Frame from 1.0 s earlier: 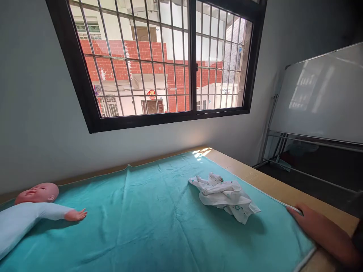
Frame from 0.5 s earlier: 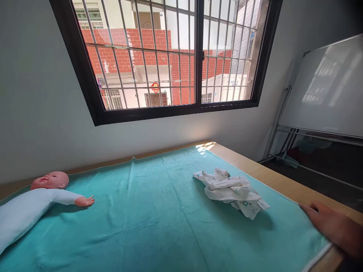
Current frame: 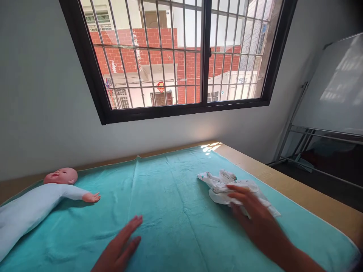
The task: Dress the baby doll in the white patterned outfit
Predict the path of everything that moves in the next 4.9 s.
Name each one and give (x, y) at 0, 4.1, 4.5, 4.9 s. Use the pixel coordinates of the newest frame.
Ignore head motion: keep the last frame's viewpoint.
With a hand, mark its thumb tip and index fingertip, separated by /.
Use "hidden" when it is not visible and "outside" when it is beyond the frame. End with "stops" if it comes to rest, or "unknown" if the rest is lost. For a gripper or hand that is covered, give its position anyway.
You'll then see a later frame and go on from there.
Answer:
white patterned baby shirt: (228, 192) (233, 190) (145, 165) (117, 236)
right hand: (234, 207)/(228, 197) (244, 194)/(245, 192) (159, 133)/(158, 133) (148, 190)/(153, 195)

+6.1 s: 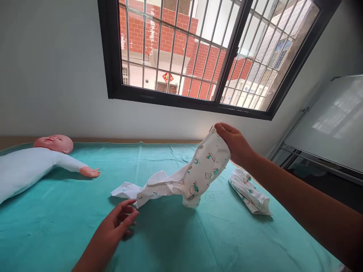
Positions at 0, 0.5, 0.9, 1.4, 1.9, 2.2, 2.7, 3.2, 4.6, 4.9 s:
white patterned baby shirt: (184, 180) (149, 253) (153, 245) (143, 230) (161, 224) (168, 223) (147, 200) (151, 197) (155, 180) (154, 182)
right hand: (217, 124)/(215, 133) (138, 243)/(116, 234) (144, 201)/(132, 204) (175, 153)/(179, 156) (184, 170)/(185, 177) (206, 179)/(201, 185) (172, 164)/(174, 169) (172, 164)/(172, 169) (176, 163)/(173, 163) (184, 169)/(178, 165)

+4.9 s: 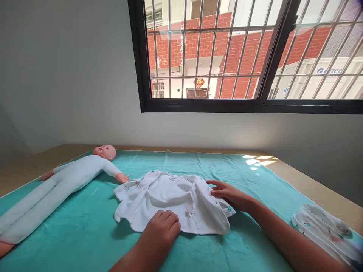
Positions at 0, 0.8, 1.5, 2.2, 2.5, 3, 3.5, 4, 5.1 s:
white patterned baby shirt: (172, 200) (173, 205) (172, 207) (173, 207) (174, 208) (174, 212) (172, 217) (173, 217) (165, 221)
left hand: (177, 226)/(178, 232) (181, 245)/(181, 251) (116, 226)/(128, 222) (116, 227)/(127, 222) (116, 234)/(128, 230) (114, 237)/(123, 242) (118, 249)/(122, 261) (119, 255)/(123, 267) (118, 202)/(124, 196)
right hand: (210, 190)/(204, 182) (215, 187)/(211, 183) (223, 237)/(215, 234) (229, 232)/(225, 232) (234, 232)/(229, 236) (235, 239)/(229, 243) (233, 240)/(235, 249) (237, 235)/(236, 246) (172, 189)/(173, 194)

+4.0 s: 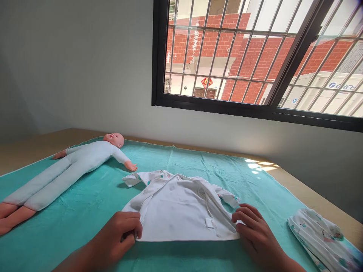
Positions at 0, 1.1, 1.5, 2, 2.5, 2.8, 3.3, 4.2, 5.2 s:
white patterned baby shirt: (179, 207) (170, 210) (169, 210) (170, 209) (170, 206) (168, 205) (166, 208) (168, 203) (168, 206)
left hand: (134, 232)/(136, 242) (127, 188)/(132, 183) (128, 178)/(132, 180) (122, 177)/(125, 174) (121, 178)/(126, 175) (120, 179)/(124, 178) (119, 180)/(123, 179) (119, 180)/(123, 178) (119, 182)/(125, 186)
right hand: (240, 228)/(238, 237) (179, 182)/(179, 186) (178, 184)/(178, 181) (186, 177)/(180, 172) (184, 169)/(182, 172) (183, 171)/(178, 170) (162, 189)/(165, 177) (181, 185)/(185, 178) (165, 185)/(169, 175)

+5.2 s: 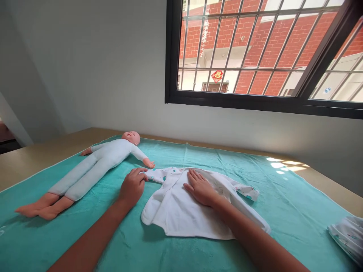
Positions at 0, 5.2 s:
baby doll: (113, 153) (188, 197)
right hand: (184, 183)/(186, 172) (159, 176)/(163, 170)

